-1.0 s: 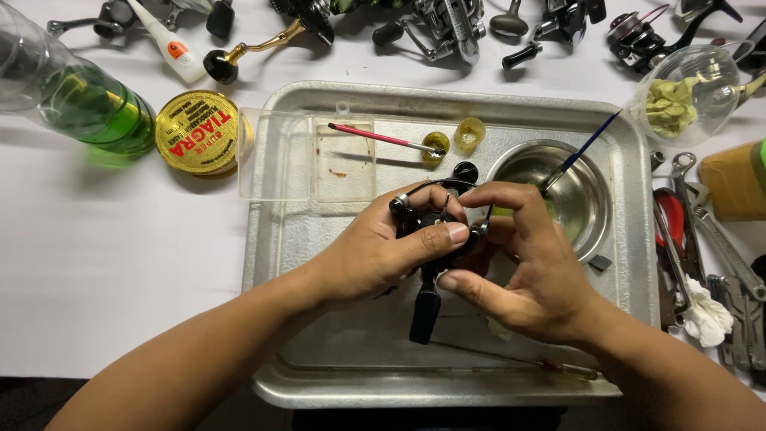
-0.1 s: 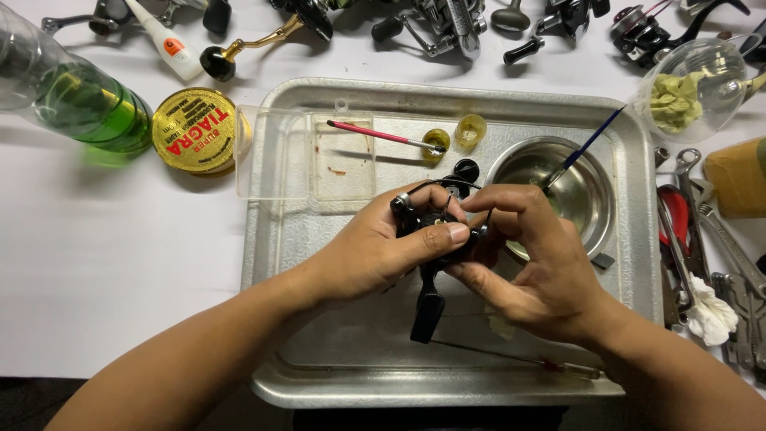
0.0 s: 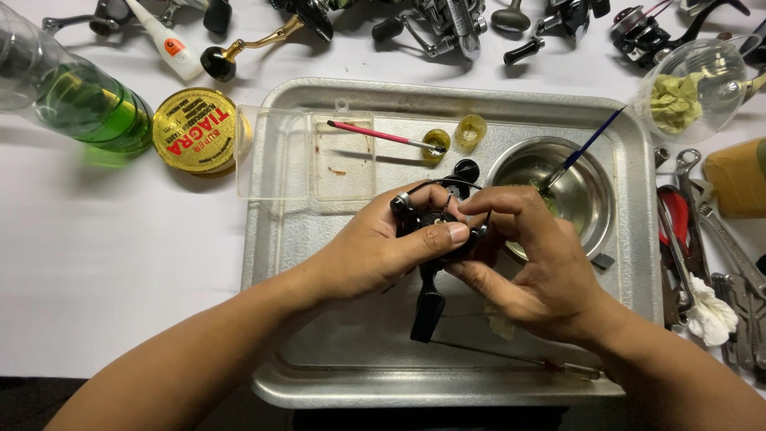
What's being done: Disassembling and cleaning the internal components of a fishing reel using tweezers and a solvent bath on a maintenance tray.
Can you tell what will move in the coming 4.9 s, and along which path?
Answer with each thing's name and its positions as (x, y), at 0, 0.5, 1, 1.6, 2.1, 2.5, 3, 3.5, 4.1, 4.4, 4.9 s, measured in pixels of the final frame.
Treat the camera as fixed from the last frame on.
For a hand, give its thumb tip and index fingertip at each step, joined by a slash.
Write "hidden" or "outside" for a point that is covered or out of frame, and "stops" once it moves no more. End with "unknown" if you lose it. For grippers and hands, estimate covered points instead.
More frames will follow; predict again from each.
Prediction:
right hand: (452, 267)/(469, 208) (455, 264)/(465, 217) (453, 267)/(462, 218) (450, 279)/(458, 225) (451, 274)/(467, 214) (450, 277)/(472, 211) (453, 275)/(478, 204) (450, 278)/(469, 219) (451, 284)/(467, 222) (453, 284)/(469, 226) (459, 281)/(465, 229)

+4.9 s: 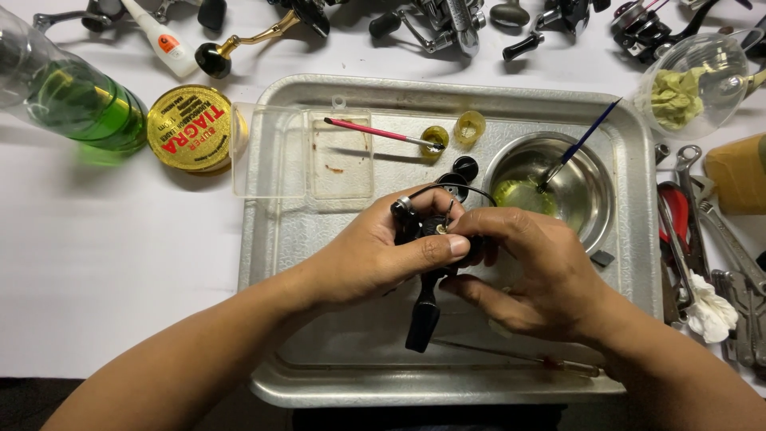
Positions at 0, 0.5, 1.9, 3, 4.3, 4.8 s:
left hand: (464, 243)/(461, 233) (463, 243)/(458, 231) (464, 257)/(459, 235) stops
right hand: (458, 279)/(465, 228) (454, 278)/(463, 229) (463, 278)/(462, 236) (465, 271)/(462, 235) (456, 283)/(461, 238) (449, 295)/(460, 238)

